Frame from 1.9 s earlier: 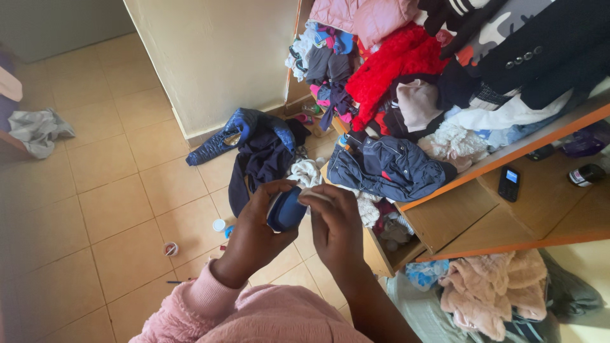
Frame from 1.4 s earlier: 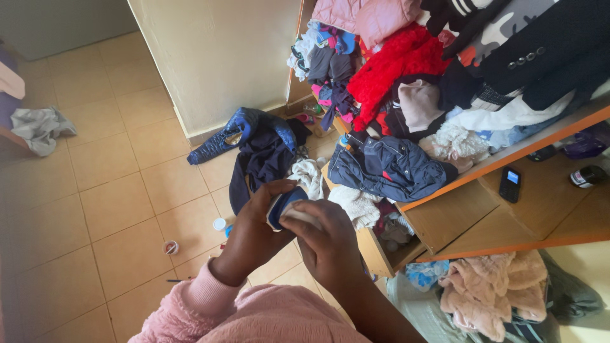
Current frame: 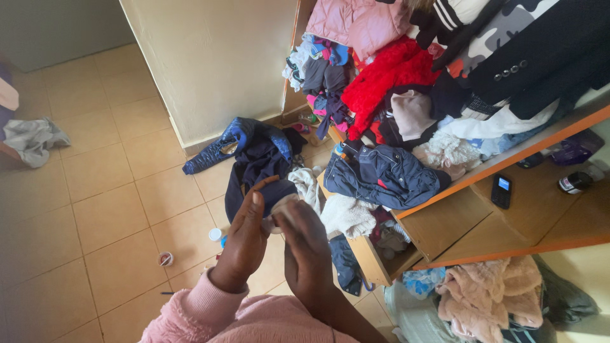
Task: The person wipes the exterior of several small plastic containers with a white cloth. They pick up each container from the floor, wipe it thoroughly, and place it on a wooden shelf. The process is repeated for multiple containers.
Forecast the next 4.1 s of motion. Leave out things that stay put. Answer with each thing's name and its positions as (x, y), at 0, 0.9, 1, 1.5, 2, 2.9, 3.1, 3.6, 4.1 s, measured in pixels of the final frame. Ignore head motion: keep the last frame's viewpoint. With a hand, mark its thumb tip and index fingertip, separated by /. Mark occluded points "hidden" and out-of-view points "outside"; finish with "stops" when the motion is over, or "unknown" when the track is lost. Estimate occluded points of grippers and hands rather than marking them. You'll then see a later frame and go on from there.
small jar with dark blue lid: (276, 201) (279, 205) (276, 205) (276, 199) (268, 206) (270, 217) (270, 214) (275, 209) (280, 222)
small white wiping cloth: (283, 207) (295, 195) (294, 195) (291, 210) (289, 204) (283, 226) (278, 215) (266, 225) (300, 215)
left hand: (258, 195)/(278, 181) (259, 197)/(278, 181) (264, 198)/(278, 181) (266, 197)/(276, 179) (270, 202)/(271, 192) (246, 197)/(269, 191) (246, 198)/(276, 187) (253, 202)/(283, 196) (257, 212)/(283, 202)
right hand: (295, 233)/(285, 209) (297, 225)/(289, 200) (294, 229)/(288, 204) (287, 236)/(279, 219) (295, 236)/(286, 208) (290, 245)/(287, 214) (288, 242)/(280, 217) (286, 247)/(275, 225) (298, 235)/(291, 219)

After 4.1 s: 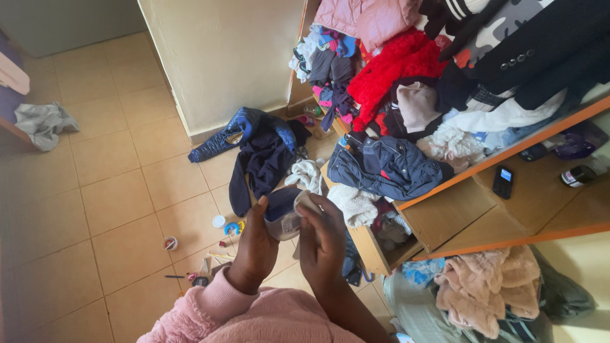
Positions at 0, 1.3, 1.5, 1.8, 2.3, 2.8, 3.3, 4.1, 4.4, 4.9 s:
small jar with dark blue lid: (283, 212) (389, 228) (403, 233) (475, 225) (549, 215) (566, 186) (590, 175) (608, 176) (585, 184) (585, 184)
small white wiping cloth: (304, 204) (394, 263) (414, 270) (477, 259) (544, 230) (556, 195) (572, 187) (593, 184) (579, 181) (552, 193)
left hand: (261, 200)/(286, 192) (394, 248)/(392, 213) (410, 250)/(413, 210) (469, 239)/(480, 206) (530, 216)/(541, 198) (560, 188)/(571, 178) (581, 178)/(593, 167) (595, 172)/(608, 158) (590, 170)/(593, 165) (573, 178)/(579, 164)
right hand: (301, 223)/(295, 207) (394, 252)/(398, 246) (407, 257)/(434, 246) (469, 248)/(506, 242) (547, 225)/(575, 230) (559, 189)/(586, 196) (571, 181)/(597, 189) (591, 179)/(607, 180) (581, 180)/(600, 180) (564, 192)/(565, 186)

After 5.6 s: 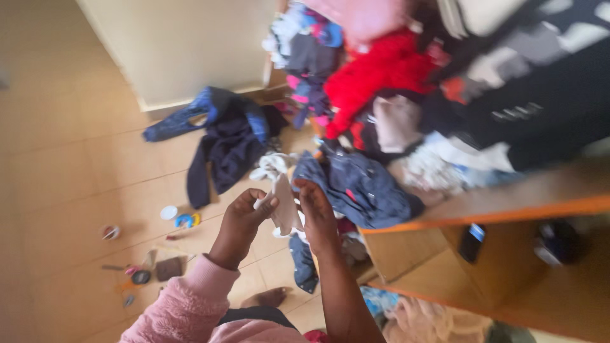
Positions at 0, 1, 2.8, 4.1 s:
small white wiping cloth: (283, 205) (91, 197) hidden (89, 169)
small jar with white lid: (169, 212) (169, 212) (151, 211) (13, 175)
left hand: (276, 200)/(271, 200) (88, 210)/(80, 209) (155, 214)/(146, 210) (74, 201)/(40, 159)
right hand: (303, 191)/(293, 181) (95, 192)/(99, 186) (163, 197)/(162, 198) (92, 191)/(81, 180)

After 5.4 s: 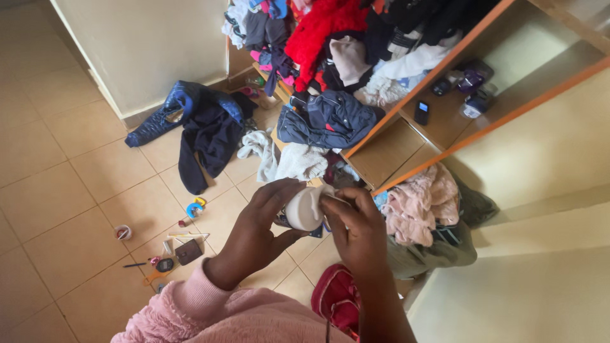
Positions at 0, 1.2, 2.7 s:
small white wiping cloth: (324, 197) (291, 174) (264, 166)
small jar with white lid: (301, 211) (263, 185) (241, 174)
left hand: (303, 235)/(298, 184) (265, 213)/(258, 163) (240, 190)/(241, 151)
right hand: (324, 212)/(322, 198) (289, 192)/(278, 174) (270, 178)/(264, 164)

